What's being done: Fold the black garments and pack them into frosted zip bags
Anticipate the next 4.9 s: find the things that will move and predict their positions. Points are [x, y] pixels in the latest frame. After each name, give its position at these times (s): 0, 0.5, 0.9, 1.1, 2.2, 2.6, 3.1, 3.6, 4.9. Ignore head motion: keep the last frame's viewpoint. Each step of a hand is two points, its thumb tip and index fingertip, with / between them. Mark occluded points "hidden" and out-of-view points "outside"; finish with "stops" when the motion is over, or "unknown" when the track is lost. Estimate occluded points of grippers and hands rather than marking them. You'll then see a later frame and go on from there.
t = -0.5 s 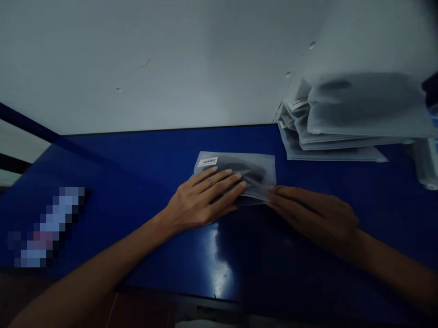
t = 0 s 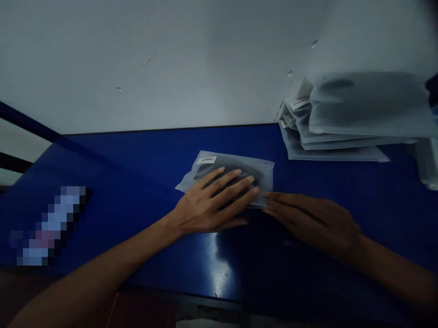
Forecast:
frosted zip bag with barcode label: [229, 177] [230, 179] [233, 178] [231, 178] [233, 177] [243, 179] [248, 180] [273, 193] [382, 192]
black garment: [231, 178] [232, 179] [233, 178] [231, 177] [233, 175] [243, 177] [246, 178] [271, 191] [383, 192]
left hand: [244, 212]/[254, 192] [240, 204]/[251, 197] [242, 204]/[253, 198] [251, 216]/[255, 204] [240, 211]/[244, 211] [213, 195]/[209, 197] [205, 193]/[201, 195] [225, 214]/[223, 213] [229, 211]/[241, 182]
right hand: [274, 208]/[268, 205] [265, 215]/[264, 215] [263, 213]/[264, 212] [272, 211]/[265, 210] [269, 219]/[271, 226] [277, 215]/[288, 227] [285, 215]/[298, 229] [265, 225]/[262, 204] [304, 189]/[301, 193]

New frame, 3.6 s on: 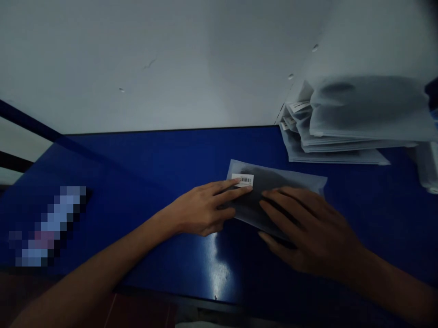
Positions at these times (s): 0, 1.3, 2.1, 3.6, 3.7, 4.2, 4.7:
frosted zip bag with barcode label: [274, 195] [382, 196] [379, 198] [343, 196] [309, 199] [267, 192] [270, 175]
black garment: [272, 193] [384, 196] [380, 196] [336, 192] [306, 197] [265, 188] [269, 173]
left hand: [225, 216]/[224, 215] [229, 212]/[242, 184] [230, 213]/[243, 184] [230, 214]/[242, 183] [230, 210]/[239, 179] [235, 231]/[247, 210] [231, 198]/[241, 193]
right hand: [265, 228]/[262, 206] [305, 192]/[301, 195] [267, 216]/[254, 192] [286, 204]/[292, 178] [279, 214]/[280, 189] [261, 230]/[245, 201] [271, 200]/[251, 189]

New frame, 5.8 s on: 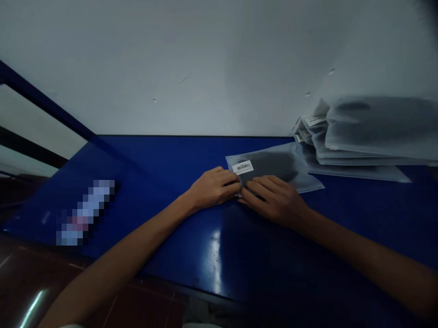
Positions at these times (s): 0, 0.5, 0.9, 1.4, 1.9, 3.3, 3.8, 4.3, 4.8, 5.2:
frosted zip bag with barcode label: [270, 170] [263, 169] [253, 166] [246, 163] [246, 164] [257, 163] [252, 160] [246, 152] stops
black garment: [268, 169] [261, 166] [252, 164] [245, 162] [245, 161] [258, 175] [258, 201] [256, 197] [266, 192] [266, 191]
left hand: [241, 190]/[235, 191] [235, 191]/[229, 195] [222, 183]/[220, 184] [217, 182]/[210, 181] [222, 189]/[213, 178] [239, 193]/[246, 177] [233, 201]/[242, 173] [222, 175]/[231, 167] [227, 181]/[237, 162] [239, 204]/[246, 169]
right hand: [245, 197]/[244, 193] [245, 195]/[243, 197] [260, 187]/[259, 188] [284, 184]/[281, 185] [285, 182]/[285, 182] [267, 198]/[264, 183] [272, 212]/[273, 215] [282, 211]/[262, 198] [291, 174]/[287, 173] [289, 178]/[285, 169]

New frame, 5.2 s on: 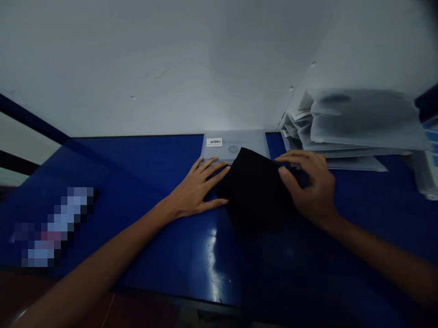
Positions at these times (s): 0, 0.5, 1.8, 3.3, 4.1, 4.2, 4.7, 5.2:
black garment: [255, 189] [256, 188] [243, 178] [248, 206] [249, 202] stops
left hand: [229, 204]/[235, 167] [237, 208]/[229, 159] [198, 176]/[199, 158] [196, 188]/[211, 180] [225, 245]/[246, 195] unknown
right hand: [277, 173]/[273, 165] [266, 193]/[261, 189] [288, 170]/[295, 166] [281, 194]/[264, 190] [261, 221]/[250, 182] [262, 221]/[251, 182] [265, 221]/[252, 187] [277, 243]/[283, 234]

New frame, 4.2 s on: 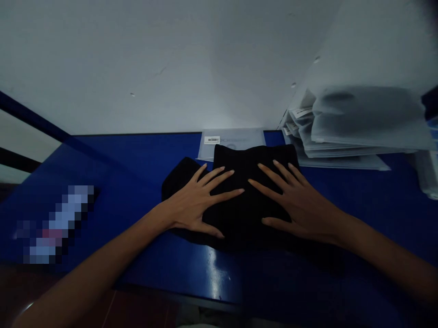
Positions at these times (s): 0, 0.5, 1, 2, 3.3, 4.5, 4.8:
black garment: [250, 200] [248, 200] [248, 198] [249, 197] [246, 182] [248, 190] [248, 192]
right hand: [262, 220]/[252, 181] [265, 219]/[253, 186] [277, 242]/[283, 233] [283, 227]/[265, 223] [288, 169]/[285, 157] [280, 203]/[260, 181] [259, 215]/[247, 187]

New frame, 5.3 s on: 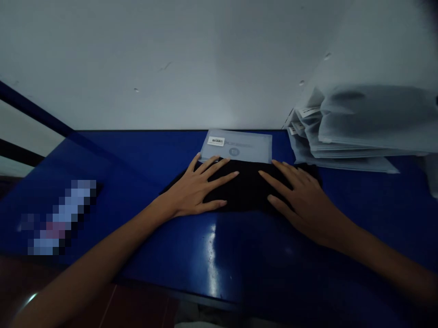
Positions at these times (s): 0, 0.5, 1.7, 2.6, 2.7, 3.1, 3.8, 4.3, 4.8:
black garment: [248, 187] [248, 184] [282, 205] [276, 209] [264, 207] [251, 206] [250, 200] [254, 194] [253, 191]
left hand: [228, 205]/[240, 173] [220, 195]/[229, 164] [221, 208]/[239, 185] [229, 183]/[242, 156] [229, 185]/[242, 155] [235, 198]/[250, 176] [239, 213]/[253, 185] [240, 211]/[250, 179] [233, 213]/[252, 175]
right hand: [270, 201]/[260, 174] [280, 183]/[276, 165] [309, 167]/[308, 172] unknown

